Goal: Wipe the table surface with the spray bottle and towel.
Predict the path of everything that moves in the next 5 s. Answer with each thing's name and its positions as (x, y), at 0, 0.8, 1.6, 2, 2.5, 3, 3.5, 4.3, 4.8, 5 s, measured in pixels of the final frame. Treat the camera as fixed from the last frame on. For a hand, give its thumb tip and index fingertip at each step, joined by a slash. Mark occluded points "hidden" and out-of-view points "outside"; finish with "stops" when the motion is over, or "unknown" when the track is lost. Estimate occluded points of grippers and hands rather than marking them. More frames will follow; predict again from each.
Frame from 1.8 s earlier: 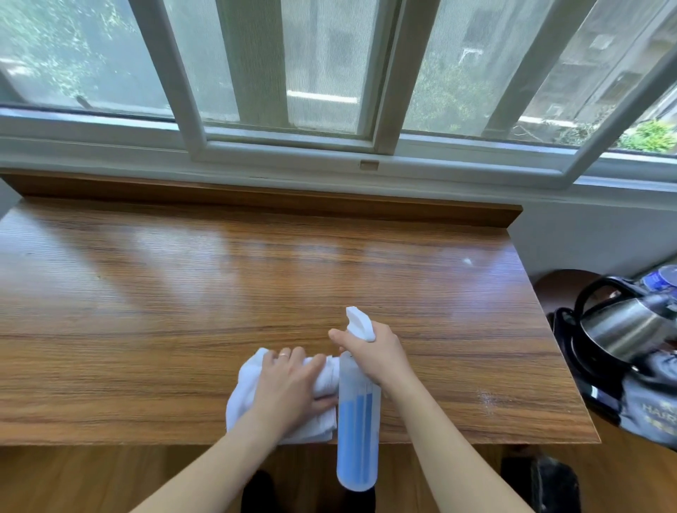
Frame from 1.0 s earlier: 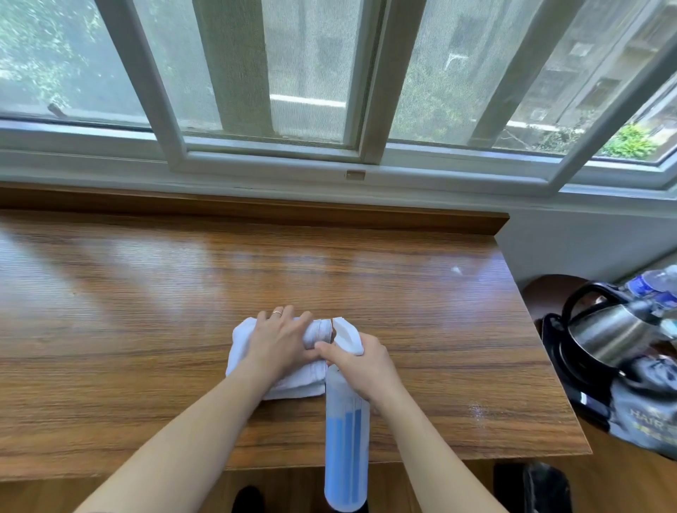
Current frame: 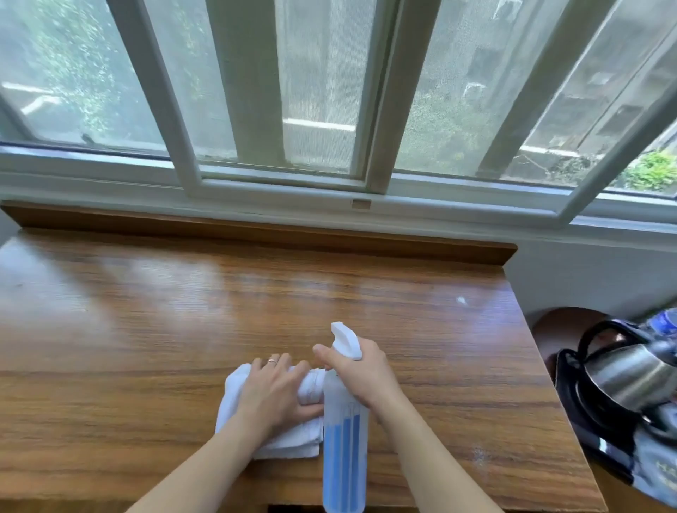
white towel: (270, 410) (266, 402) (282, 350) (278, 358) (281, 354) (292, 306) (291, 306) (293, 302) (293, 292) (292, 302)
spray bottle with blue liquid: (345, 423) (337, 384) (343, 380) (340, 376) (343, 361) (345, 347) (348, 350) (346, 345) stops
left hand: (325, 404)/(298, 379) (320, 411)/(295, 385) (327, 343)/(303, 335) (325, 354)/(305, 339) (329, 346)/(305, 333) (332, 301)/(308, 292) (331, 308)/(309, 297) (332, 300)/(309, 287) (335, 287)/(310, 276) (330, 297)/(310, 291)
right hand: (316, 346)/(331, 364) (317, 312)/(329, 325) (319, 315)/(326, 330) (315, 309)/(326, 330) (318, 299)/(331, 321) (322, 293)/(326, 304) (324, 293)/(327, 306) (323, 289)/(328, 306) (323, 290)/(330, 311) (323, 287)/(325, 301)

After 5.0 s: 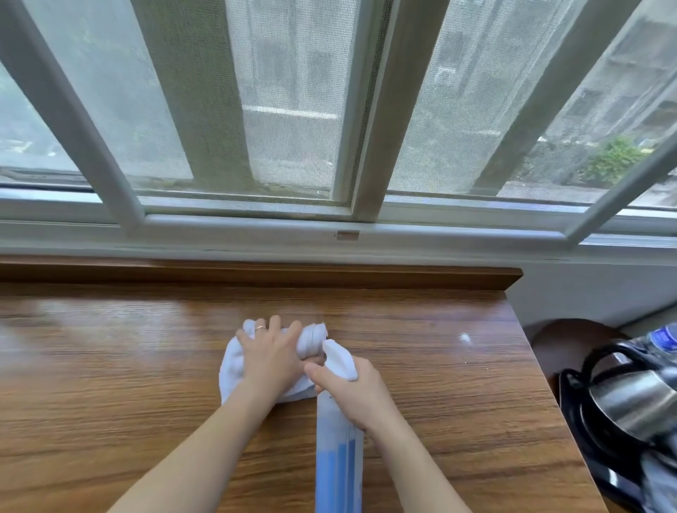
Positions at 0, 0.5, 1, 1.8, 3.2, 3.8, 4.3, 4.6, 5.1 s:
white towel: (271, 361) (277, 345) (279, 324) (280, 342) (291, 327) (284, 370) (285, 369) (289, 368) (326, 331)
spray bottle with blue liquid: (340, 441) (340, 426) (351, 437) (357, 437) (401, 435) (399, 443) (407, 443) (408, 439) (412, 421)
left hand: (316, 354)/(292, 342) (318, 339)/(290, 324) (320, 319)/(303, 300) (322, 337)/(302, 317) (333, 311)/(315, 293) (328, 368)/(310, 349) (328, 367)/(313, 343) (332, 371)/(317, 347) (360, 333)/(348, 311)
right hand: (308, 365)/(312, 377) (311, 352)/(317, 370) (320, 361)/(336, 381) (329, 357)/(338, 378) (374, 362)/(377, 382) (368, 361)/(378, 382) (375, 359)/(392, 383) (381, 354)/(388, 381) (383, 347)/(390, 372)

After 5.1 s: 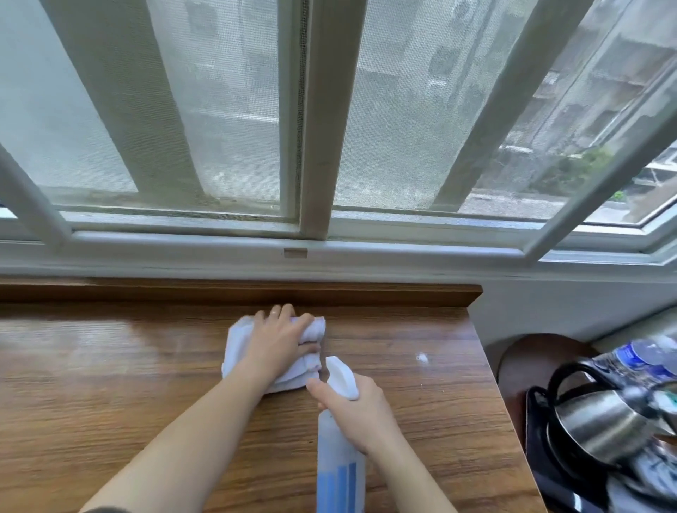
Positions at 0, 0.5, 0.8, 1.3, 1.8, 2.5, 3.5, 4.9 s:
white towel: (274, 353) (274, 352) (265, 390) (275, 346) (271, 380) (282, 341) (278, 364) (285, 356)
spray bottle with blue liquid: (341, 460) (355, 461) (353, 460) (353, 454) (354, 448) (350, 457) (352, 487) outside
left hand: (311, 354)/(299, 331) (321, 348)/(310, 316) (313, 399)/(294, 363) (315, 332)/(296, 315) (312, 378)/(290, 364) (319, 331)/(301, 319) (316, 354)/(295, 340) (324, 345)/(303, 330)
right hand: (313, 378)/(327, 402) (326, 378)/(339, 403) (325, 380)/(329, 398) (324, 372)/(335, 399) (326, 373)/(329, 395) (322, 375)/(333, 399) (320, 400)/(331, 423) (334, 443)/(346, 467)

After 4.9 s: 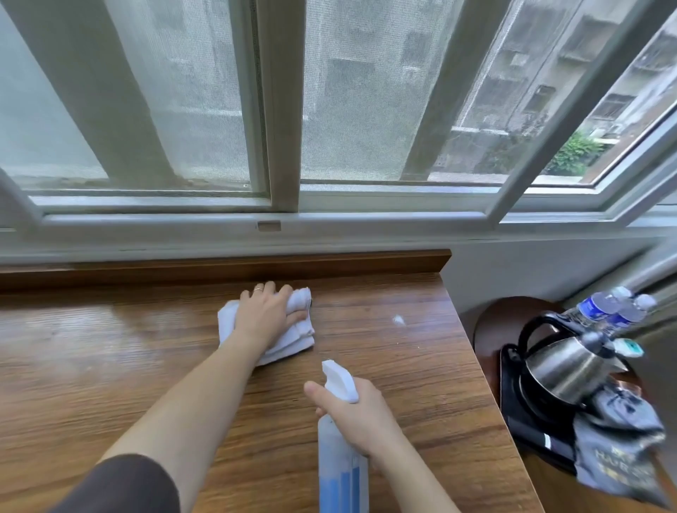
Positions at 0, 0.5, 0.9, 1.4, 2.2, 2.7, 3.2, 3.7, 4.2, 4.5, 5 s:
white towel: (267, 325) (249, 400) (248, 397) (245, 391) (247, 419) outside (258, 466) outside outside outside outside
spray bottle with blue liquid: (343, 465) (328, 509) outside outside outside outside outside outside outside outside outside
left hand: (304, 312)/(283, 300) (293, 391)/(271, 378) (294, 387)/(277, 362) (287, 380)/(271, 351) (294, 407)/(276, 378) (297, 507)/(272, 479) (309, 454)/(280, 430) outside outside/(282, 496) (321, 510)/(290, 478) outside
right hand: (309, 381)/(325, 409) (295, 409)/(306, 436) (283, 488)/(300, 503) outside outside (311, 511)/outside outside outside outside outside outside

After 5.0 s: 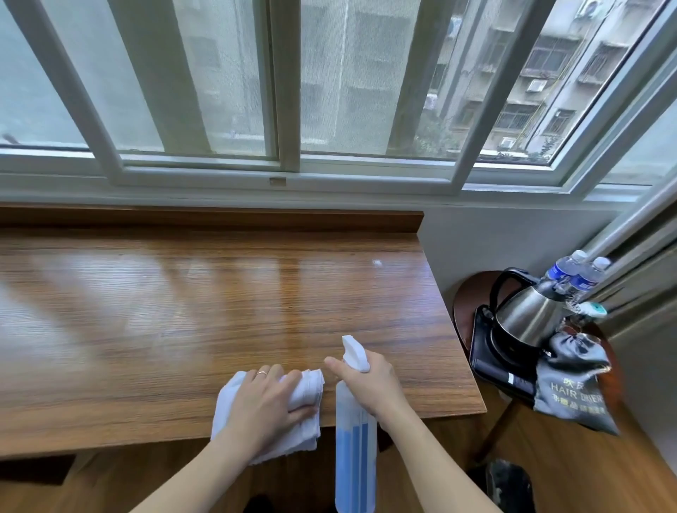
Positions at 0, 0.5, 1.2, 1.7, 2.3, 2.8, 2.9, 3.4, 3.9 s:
white towel: (268, 415) (278, 363) (274, 417) (284, 366) (282, 419) (283, 390) (283, 375) stops
spray bottle with blue liquid: (355, 428) (362, 429) (369, 438) (376, 439) (374, 446) (363, 451) (363, 453) (374, 460) (381, 456)
left hand: (311, 406)/(289, 389) (320, 351)/(295, 338) (318, 411)/(294, 393) (324, 353)/(299, 341) (326, 410)/(301, 396) (323, 380)/(300, 366) (322, 363)/(300, 350) (322, 356)/(299, 340) (322, 357)/(299, 344)
right hand: (326, 357)/(345, 374) (333, 360)/(350, 375) (337, 369)/(355, 384) (344, 372)/(364, 388) (341, 379)/(359, 395) (339, 381)/(355, 396) (340, 382)/(355, 399) (343, 392)/(361, 407) (345, 390)/(365, 406)

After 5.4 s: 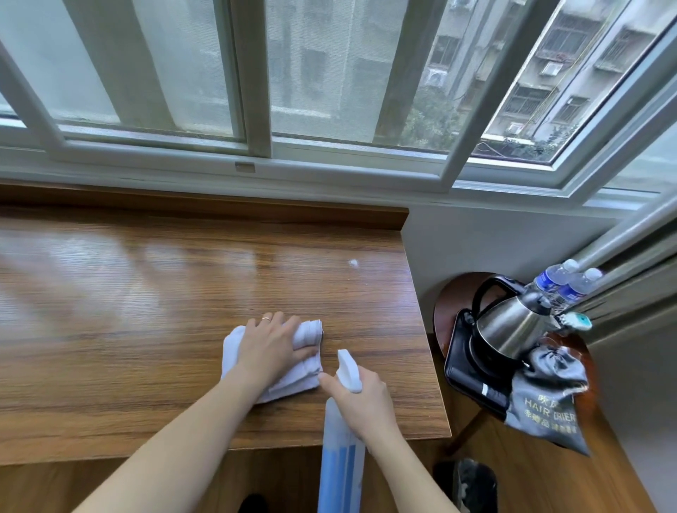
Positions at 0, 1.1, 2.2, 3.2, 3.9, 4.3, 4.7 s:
white towel: (272, 361) (275, 382) (276, 389) (281, 372) (285, 309) (280, 349) (281, 321)
spray bottle with blue liquid: (344, 444) (350, 439) (346, 412) (366, 354) (353, 338) (350, 329) (353, 319)
left hand: (315, 350)/(289, 336) (320, 372)/(293, 357) (322, 390)/(293, 369) (323, 377)/(299, 356) (321, 306)/(296, 298) (323, 357)/(303, 335) (319, 326)/(299, 307)
right hand: (321, 373)/(337, 393) (325, 369)/(341, 386) (323, 347)/(339, 361) (332, 297)/(350, 311) (324, 285)/(342, 298) (322, 274)/(338, 292) (324, 267)/(335, 284)

